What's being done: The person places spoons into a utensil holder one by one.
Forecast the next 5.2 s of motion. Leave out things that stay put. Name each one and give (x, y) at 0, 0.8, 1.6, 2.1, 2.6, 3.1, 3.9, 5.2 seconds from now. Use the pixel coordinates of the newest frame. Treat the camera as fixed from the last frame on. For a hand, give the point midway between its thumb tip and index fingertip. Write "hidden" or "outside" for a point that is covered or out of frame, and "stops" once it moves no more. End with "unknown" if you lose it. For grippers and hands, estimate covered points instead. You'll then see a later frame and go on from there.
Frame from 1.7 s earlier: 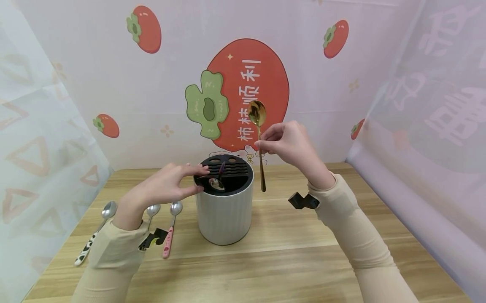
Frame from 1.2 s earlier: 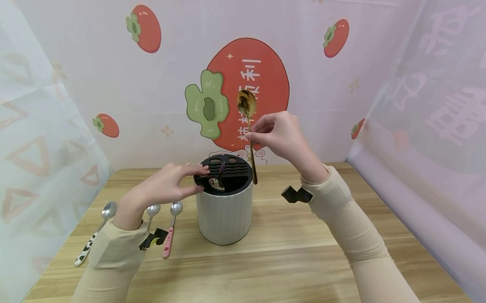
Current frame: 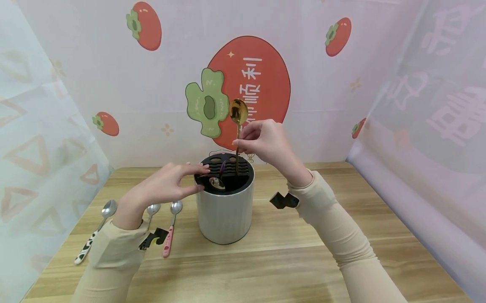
gold long-handled spoon: (238, 143) (232, 153) (233, 162) (233, 168) (216, 176) stops
right hand: (236, 143) (232, 152) (231, 158) (234, 165) (255, 161) (271, 165) (294, 173) (321, 190)

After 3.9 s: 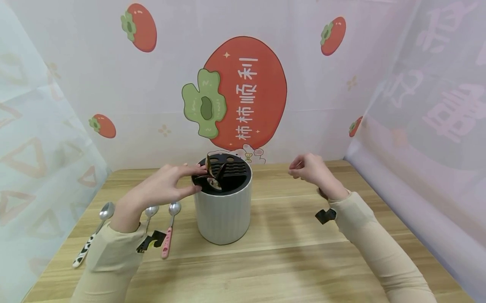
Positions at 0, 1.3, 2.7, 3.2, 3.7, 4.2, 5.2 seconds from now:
black long-handled spoon: (322, 194) (322, 194) (322, 194) (337, 213) (338, 214) (335, 213) (332, 213)
right hand: (291, 172) (318, 189) (333, 206) (333, 208) (333, 208) (331, 208) (327, 207)

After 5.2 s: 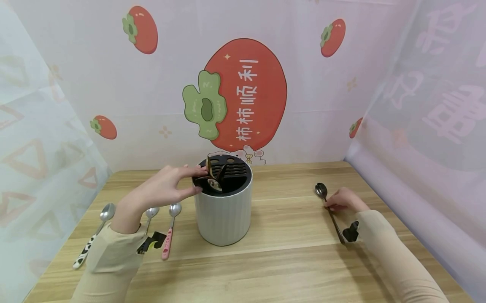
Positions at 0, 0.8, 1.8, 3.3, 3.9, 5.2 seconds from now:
black long-handled spoon: (331, 213) (326, 210) (317, 204) (301, 188) (294, 182) (274, 163)
right hand: (328, 208) (324, 203) (314, 197) (299, 181) (293, 175) (272, 157)

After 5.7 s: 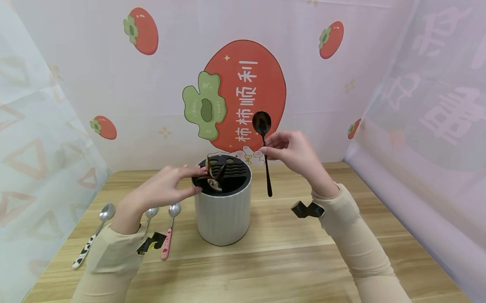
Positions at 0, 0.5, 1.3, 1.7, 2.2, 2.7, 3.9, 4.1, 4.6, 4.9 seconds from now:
black long-handled spoon: (266, 154) (256, 145) (243, 135) (239, 139) (239, 148) (240, 155) (241, 172) (214, 185) stops
right hand: (263, 149) (253, 140) (240, 131) (237, 132) (237, 140) (239, 149) (243, 166) (246, 166) (245, 170) (244, 173)

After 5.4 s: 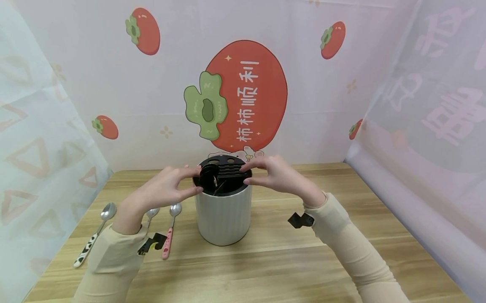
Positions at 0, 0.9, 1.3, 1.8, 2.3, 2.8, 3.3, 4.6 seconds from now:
left hand: (203, 186) (203, 185) (204, 185) (200, 182) (187, 178) (179, 185) (174, 194) (168, 218)
right hand: (243, 178) (236, 186) stops

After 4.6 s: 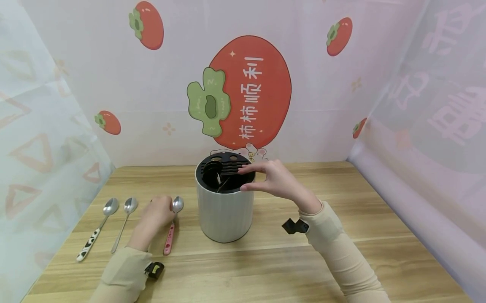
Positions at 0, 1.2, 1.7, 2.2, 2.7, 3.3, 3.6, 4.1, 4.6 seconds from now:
pink-handled spoon: (172, 226) (172, 226) (172, 225) (173, 224) (169, 225) (169, 220) (170, 215) (171, 202) (172, 189)
left hand: (170, 215) (173, 220) (174, 221) (173, 221) (171, 220) (170, 216) (171, 210) (171, 197) (171, 186)

